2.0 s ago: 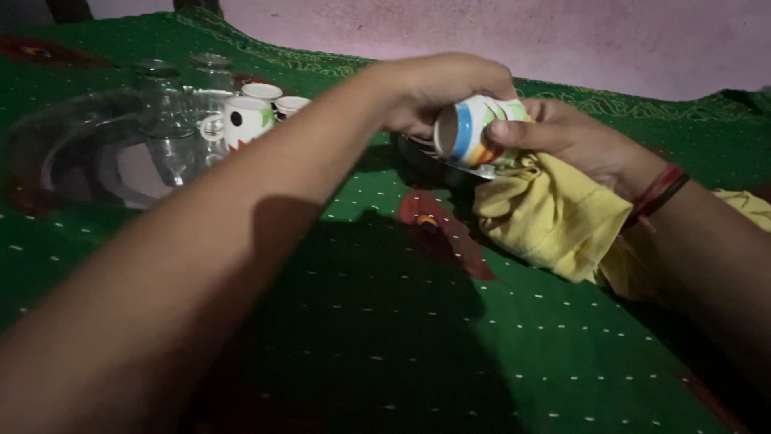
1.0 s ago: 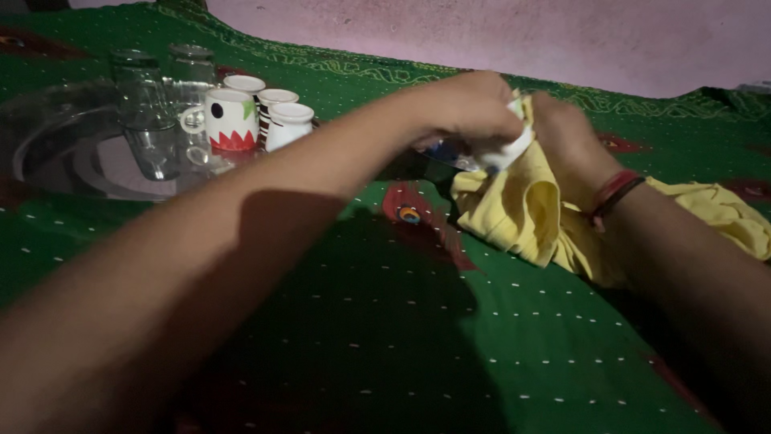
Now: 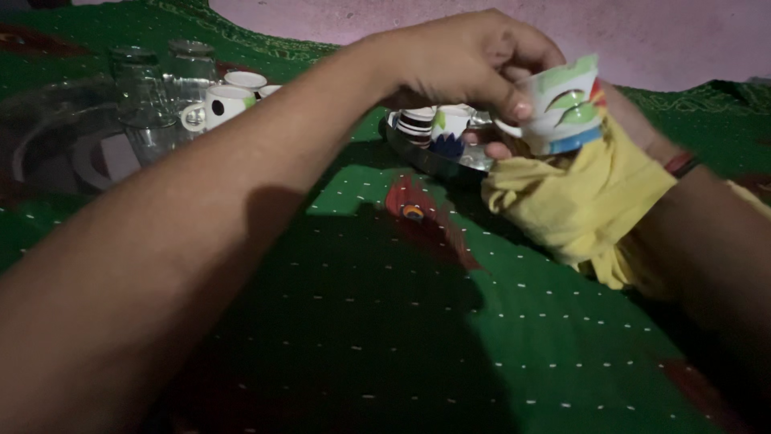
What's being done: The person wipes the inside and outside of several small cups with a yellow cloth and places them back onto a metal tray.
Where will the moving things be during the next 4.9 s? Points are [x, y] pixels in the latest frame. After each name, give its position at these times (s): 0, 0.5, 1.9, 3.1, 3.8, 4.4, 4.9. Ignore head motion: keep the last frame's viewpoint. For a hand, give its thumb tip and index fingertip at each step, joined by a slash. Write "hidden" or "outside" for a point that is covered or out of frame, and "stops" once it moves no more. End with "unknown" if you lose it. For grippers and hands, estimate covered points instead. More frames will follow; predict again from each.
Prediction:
white cup with tulip print and blue base: [561, 108] [500, 130] [485, 121] [627, 34] [517, 69] [544, 106] [527, 113]
yellow cloth: [578, 205] [545, 206] [526, 219] [579, 168] [525, 203] [536, 211] [517, 225]
left hand: [523, 118]/[561, 92] [484, 133]/[489, 129] [492, 100]/[498, 108] [590, 30]/[608, 13] [497, 50]/[511, 63] [552, 98]/[545, 102] [506, 21]/[503, 108]
right hand: [527, 75]/[497, 95] [526, 81]/[506, 99] [527, 67]/[507, 51] [589, 7]/[538, 41] [571, 46]/[556, 40] [559, 70]/[524, 85] [503, 75]/[507, 76]

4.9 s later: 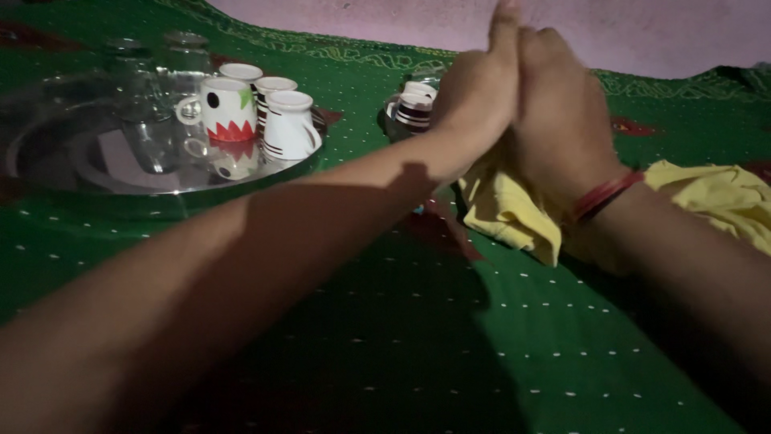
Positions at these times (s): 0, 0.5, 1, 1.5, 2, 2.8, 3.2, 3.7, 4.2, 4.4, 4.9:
white cup with tulip print and blue base: [528, 105] [510, 113] [551, 71] [509, 76] [462, 71] [507, 82] [476, 99] [487, 113] [489, 101] [460, 119] [514, 78]
yellow cloth: [520, 217] [520, 215] [545, 198] [538, 194] [508, 212] [513, 214] [508, 225] [497, 221] [507, 222] [509, 221] [503, 210]
left hand: [506, 12]/[504, 100] [521, 15]/[508, 44] [521, 43]/[557, 61] [476, 48]/[506, 83] [447, 39]/[467, 70] [502, 62]/[496, 42] [470, 51]/[473, 93] [495, 62]/[466, 92] [485, 44]/[497, 80] [476, 79]/[490, 93] [511, 29]/[503, 43]
right hand: [503, 66]/[507, 67] [517, 89]/[480, 100] [584, 25]/[586, 22] [555, 47]/[581, 37] [472, 102]/[475, 77] [482, 139]/[473, 103] [482, 136]/[457, 95] [477, 159]/[472, 146] [487, 137]/[473, 109] [475, 161]/[457, 129] [485, 117]/[480, 108]

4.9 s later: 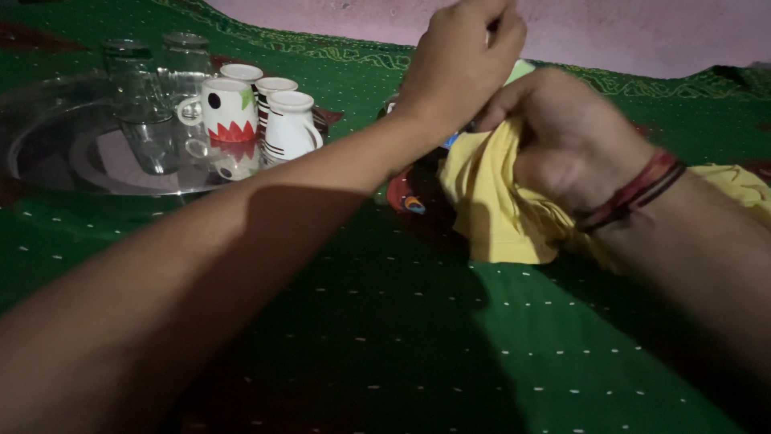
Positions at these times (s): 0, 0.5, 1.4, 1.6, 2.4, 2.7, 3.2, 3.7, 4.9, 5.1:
white cup with tulip print and blue base: [518, 72] [472, 119] [542, 42] [526, 63] [503, 88] [501, 69] [477, 100] [489, 88] [520, 80] [534, 66]
yellow cloth: [506, 205] [523, 218] [511, 201] [505, 217] [502, 210] [526, 186] [516, 213] [509, 222] [507, 223] [498, 206]
left hand: [516, 21]/[507, 37] [504, 87]/[499, 118] [541, 19]/[547, 16] [534, 15]/[522, 42] [513, 51]/[495, 72] [529, 24]/[535, 35] [505, 52]/[516, 73] [495, 28]/[482, 63] [525, 21]/[515, 46] [530, 22]/[523, 43]
right hand: [489, 112]/[484, 102] [468, 153]/[464, 136] [512, 83]/[506, 79] [481, 99]/[487, 75] [483, 124]/[486, 112] [505, 87]/[490, 86] [481, 131]/[471, 110] [472, 127]/[472, 119] [493, 119]/[482, 88] [489, 106]/[484, 82]

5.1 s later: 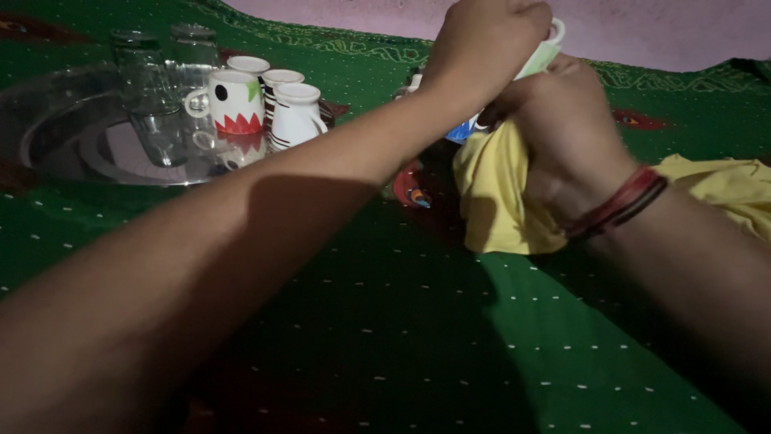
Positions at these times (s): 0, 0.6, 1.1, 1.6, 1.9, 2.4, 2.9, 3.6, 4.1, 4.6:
white cup with tulip print and blue base: [541, 55] [512, 80] [491, 85] [506, 72] [480, 96] [466, 115] [465, 112] [470, 113] [482, 105] [496, 97]
yellow cloth: [504, 199] [496, 222] [509, 224] [538, 171] [506, 220] [514, 218] [505, 227] [507, 226] [507, 225] [509, 215]
left hand: [538, 9]/[530, 31] [514, 24]/[519, 58] [503, 33]/[503, 61] outside/[506, 35] [516, 20]/[511, 62] [502, 70]/[499, 92] [486, 77]/[490, 92] [482, 56]/[495, 86] [480, 50]/[485, 79] [516, 25]/[522, 38]
right hand: [495, 96]/[490, 71] [478, 122]/[475, 97] [483, 130]/[460, 101] [529, 25]/[500, 48] [509, 64]/[490, 117] [451, 158]/[451, 128] [448, 130]/[443, 125] [470, 148]/[465, 124] [464, 149]/[453, 123] [532, 56]/[498, 71]

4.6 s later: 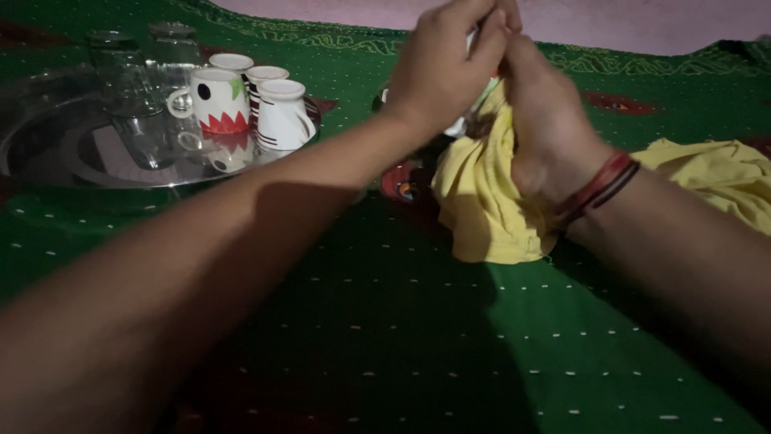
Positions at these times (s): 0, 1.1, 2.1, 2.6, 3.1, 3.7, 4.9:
white cup with tulip print and blue base: [479, 87] [515, 65] [471, 74] [500, 102] [464, 86] [498, 111] [545, 71]
yellow cloth: [496, 205] [471, 193] [508, 205] [508, 195] [494, 202] [510, 198] [547, 190]
left hand: [496, 13]/[503, 26] [533, 34]/[527, 43] [514, 23]/[512, 48] [491, 45]/[508, 72] [451, 39]/[467, 55] [493, 55]/[486, 96] [561, 78]/[550, 86]
right hand: [514, 44]/[480, 60] [471, 101]/[477, 94] [466, 91]/[454, 84] [519, 45]/[509, 52] [498, 52]/[474, 9] [507, 37]/[505, 39] [574, 32]/[550, 49]

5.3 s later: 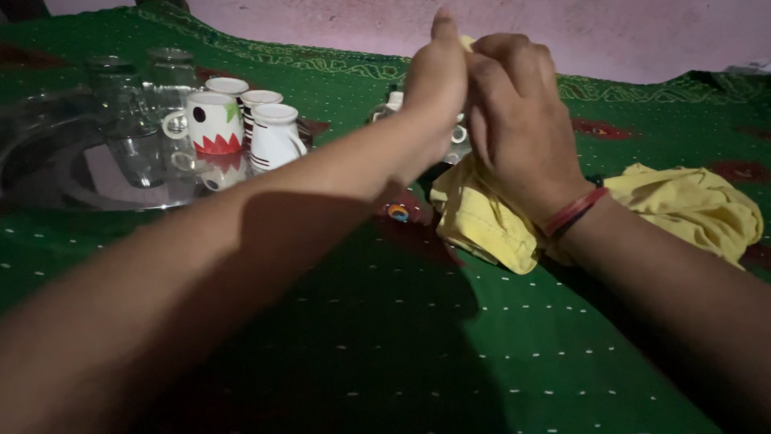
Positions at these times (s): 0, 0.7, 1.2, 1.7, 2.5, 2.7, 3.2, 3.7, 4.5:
white cup with tulip print and blue base: [543, 117] [576, 153] [511, 130] [472, 149] [457, 130] [459, 143] [457, 115] [471, 130] [523, 79]
yellow cloth: [492, 219] [536, 227] [515, 222] [507, 215] [495, 222] [493, 224] [478, 218] [485, 228] [509, 207]
left hand: [445, 4]/[480, 64] [640, 120]/[574, 126] [483, 150]/[473, 141] [489, 126]/[488, 138] [475, 93]/[473, 112] [479, 110]/[476, 125] [489, 75]/[489, 98] [536, 63]/[497, 126] [546, 24]/[516, 60]
right hand: [472, 95]/[469, 58] [520, 76]/[503, 99] [508, 76]/[485, 90] [494, 47]/[482, 46] [497, 87]/[466, 92] [496, 97]/[473, 102] [508, 64]/[470, 75] [504, 82]/[468, 105] [471, 104]/[460, 107]

